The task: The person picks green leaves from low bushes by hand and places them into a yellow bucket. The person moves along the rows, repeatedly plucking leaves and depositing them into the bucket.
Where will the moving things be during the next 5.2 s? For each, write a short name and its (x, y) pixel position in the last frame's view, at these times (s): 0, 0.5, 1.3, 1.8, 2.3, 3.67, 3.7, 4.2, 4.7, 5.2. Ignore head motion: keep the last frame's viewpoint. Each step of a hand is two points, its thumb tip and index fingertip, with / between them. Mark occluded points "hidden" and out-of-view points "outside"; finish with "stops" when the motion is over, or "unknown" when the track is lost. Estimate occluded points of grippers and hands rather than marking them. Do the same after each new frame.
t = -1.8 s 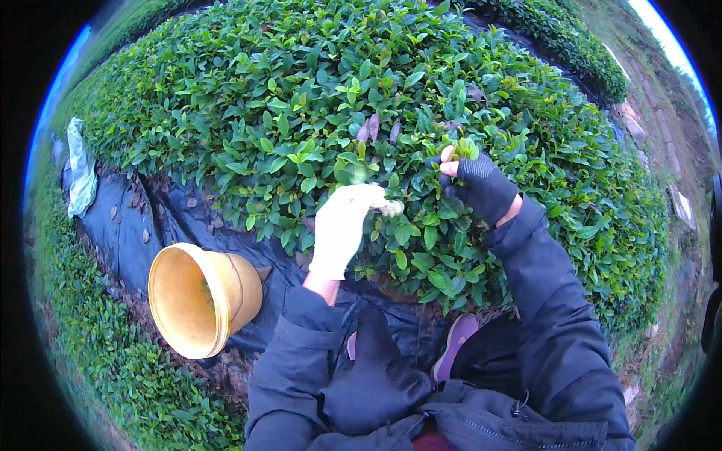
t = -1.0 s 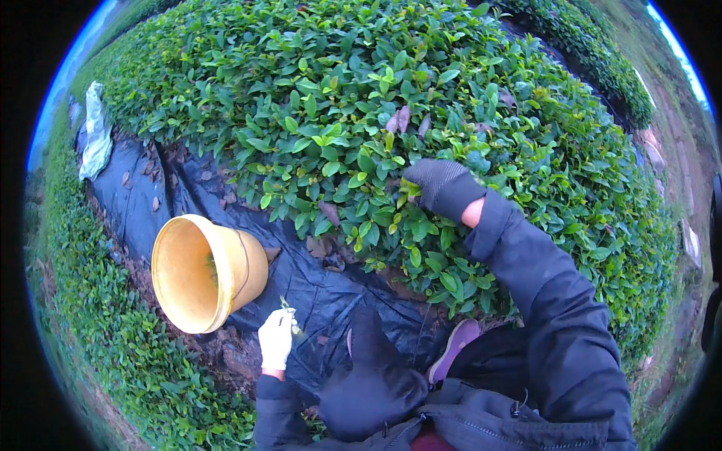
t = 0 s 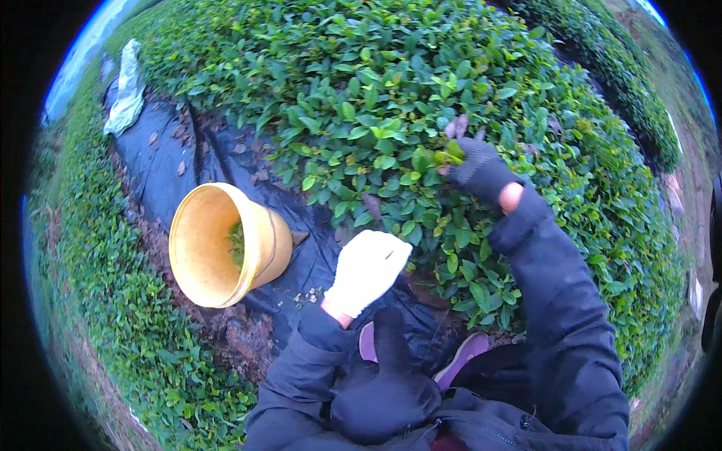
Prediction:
bunch of green tea leaves: (449, 156) (484, 118) (474, 81) (393, 77) (406, 93) (508, 66) (503, 66) (485, 64) (508, 65) (496, 62)
left hand: (402, 256)/(404, 253) (327, 226)/(333, 216) (428, 206)/(421, 191) (433, 204)/(427, 186) (432, 203)/(423, 184) (434, 201)/(431, 180) (436, 201)/(433, 180) (430, 203)/(428, 182) stops
right hand: (443, 169)/(448, 150) (462, 129)/(463, 122) (452, 88)/(450, 94) (387, 85)/(395, 74) (389, 109)/(390, 105) (491, 66)/(491, 66) (486, 70)/(486, 70) (469, 69)/(474, 66) (490, 66)/(491, 68) (482, 63)/(488, 64)

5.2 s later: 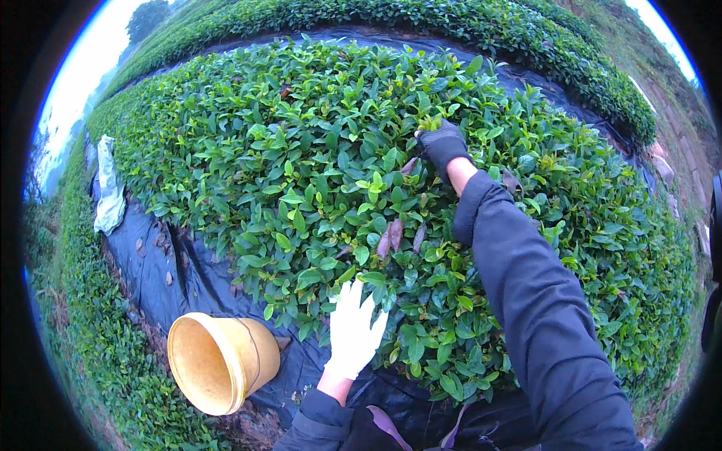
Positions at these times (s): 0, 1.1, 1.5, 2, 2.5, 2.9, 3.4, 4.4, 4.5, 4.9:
bunch of green tea leaves: (430, 124) (404, 131) (438, 121) (418, 105) (416, 93) (383, 102) (377, 116) (471, 152) (457, 149) (462, 147)
left hand: (382, 315)/(376, 294) (383, 313)/(376, 293) (381, 314)/(375, 292) (382, 318)/(371, 297) (381, 316)/(373, 294) (383, 320)/(372, 304) (386, 317)/(374, 299) (457, 200)/(453, 169) (446, 214)/(434, 185) (439, 233)/(430, 210)
right hand: (415, 131)/(423, 129) (400, 140)/(405, 132) (418, 129)/(416, 131) (410, 110)/(420, 105) (398, 97)/(401, 98) (374, 115)/(377, 110) (372, 125)/(379, 109) (458, 158)/(466, 159) (443, 159)/(453, 156) (453, 156)/(459, 152)

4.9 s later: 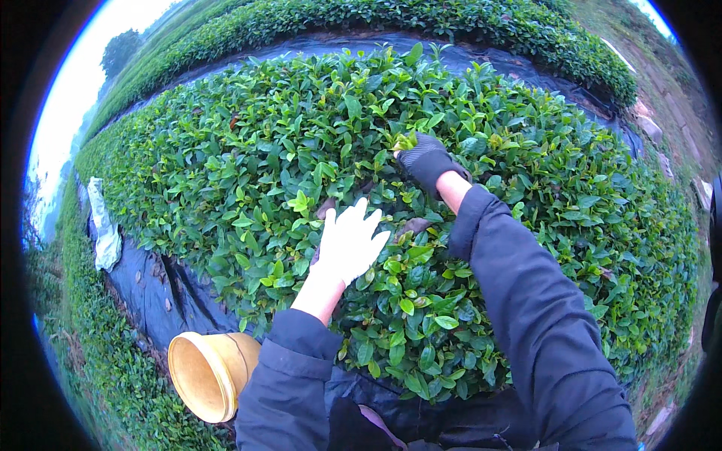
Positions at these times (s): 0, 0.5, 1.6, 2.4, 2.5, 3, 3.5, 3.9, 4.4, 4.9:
bunch of green tea leaves: (405, 142) (415, 127) (458, 131) (451, 147) (485, 164) (516, 147) (480, 135) (486, 193) (469, 252) (437, 286)
left hand: (385, 234)/(376, 212) (385, 236)/(378, 212) (384, 238)/(376, 213) (389, 237)/(379, 213) (382, 245)/(374, 220) (374, 349)/(385, 331) (382, 356)/(390, 341) (385, 356)/(395, 340) (399, 300)/(407, 278) (397, 294)/(402, 295)
right hand: (395, 153)/(403, 147) (404, 143)/(409, 136) (434, 141)/(430, 136) (422, 164)/(414, 154) (459, 174)/(456, 171) (494, 148)/(495, 144) (471, 142)/(480, 132) (462, 207)/(457, 202) (456, 277)/(426, 246) (430, 307)/(399, 290)

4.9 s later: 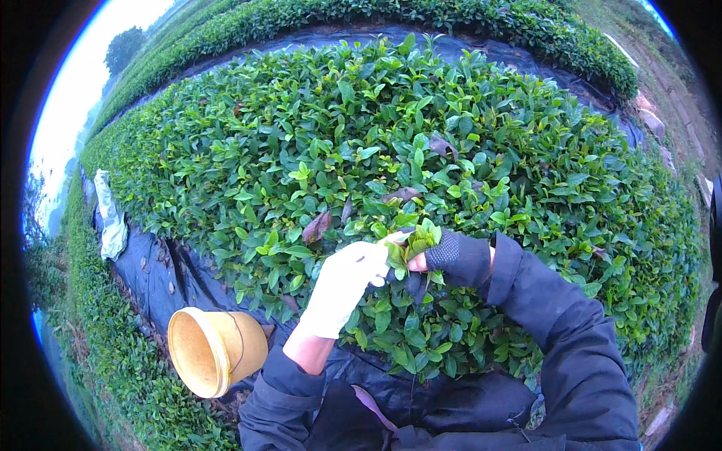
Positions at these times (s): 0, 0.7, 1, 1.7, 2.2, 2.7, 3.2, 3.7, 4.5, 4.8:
yellow bucket: (215, 351) (215, 351) (215, 351) (226, 341) (235, 340) (259, 340) stops
bunch of green tea leaves: (415, 244) (373, 247) (275, 274) (221, 344) hidden hidden hidden hidden hidden hidden
small bunch of green tea shoots: hidden hidden hidden hidden hidden hidden hidden (556, 166) (516, 135) (514, 132)
left hand: (381, 255)/(386, 259) (329, 272)/(348, 251) (203, 333)/(190, 330) (268, 349)/(263, 356) (254, 338)/(246, 326) (362, 342)/(366, 314) (426, 348)/(432, 323) (423, 332)/(432, 317) stops
right hand: (411, 268)/(384, 253) (368, 265)/(361, 265) (285, 287)/(285, 280) (226, 314)/(227, 309) (499, 159)/(496, 162) (474, 118)/(474, 112) (489, 132)/(486, 133) (557, 161)/(549, 157) (516, 139)/(520, 133) (509, 135)/(515, 130)

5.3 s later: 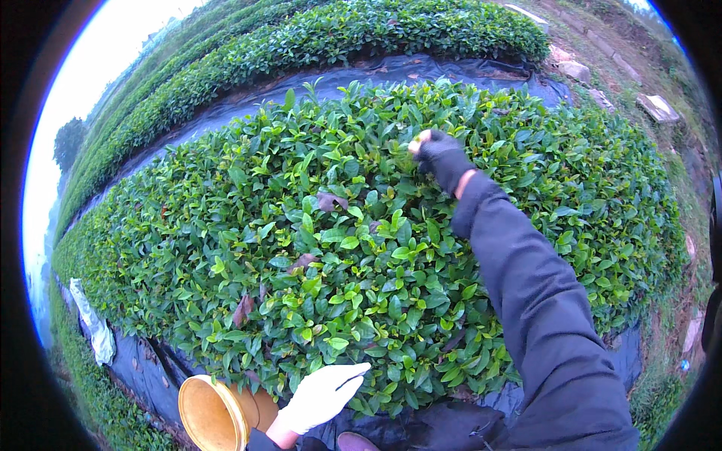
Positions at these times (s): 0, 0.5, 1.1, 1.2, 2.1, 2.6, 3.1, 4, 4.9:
small bunch of green tea shoots: (420, 140) (427, 175) (416, 170) (415, 172) (428, 166) (408, 183) (383, 195) (461, 130) (477, 114)
left hand: (360, 383)/(366, 367) (364, 387)/(371, 370) (362, 387)/(370, 370) (361, 386)/(370, 370) (362, 387)/(369, 372) (365, 380)/(373, 365) (364, 384)/(373, 369) (364, 379)/(372, 366) (364, 359)/(374, 350)
right hand: (413, 144)/(413, 142) (423, 175)/(425, 179) (412, 179)/(419, 161) (412, 182)/(419, 164) (427, 169)/(426, 161) (408, 187)/(405, 183) (382, 197)/(385, 193) (454, 143)/(461, 139) (470, 117)/(468, 114)

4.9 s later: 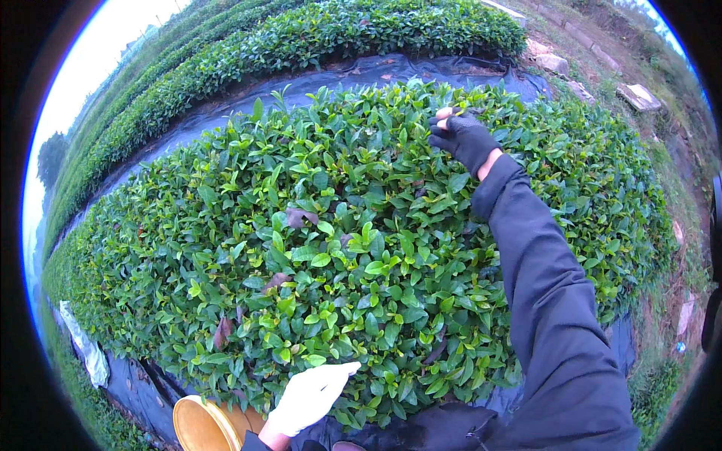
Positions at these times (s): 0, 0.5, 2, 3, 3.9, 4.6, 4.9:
small bunch of green tea shoots: (450, 115) (430, 125) (429, 132) (499, 115) (473, 106) (462, 169) (478, 150)
left hand: (344, 377)/(354, 368) (345, 382)/(355, 373) (349, 386)/(358, 375) (338, 389)/(348, 380) (302, 404)/(312, 395) (289, 411)/(300, 401) (298, 401)/(310, 388)
right hand: (443, 119)/(441, 115) (426, 130)/(433, 127) (423, 140)/(429, 137) (491, 118)/(491, 114) (468, 105)/(466, 110) (463, 170)/(459, 170) (475, 156)/(467, 153)

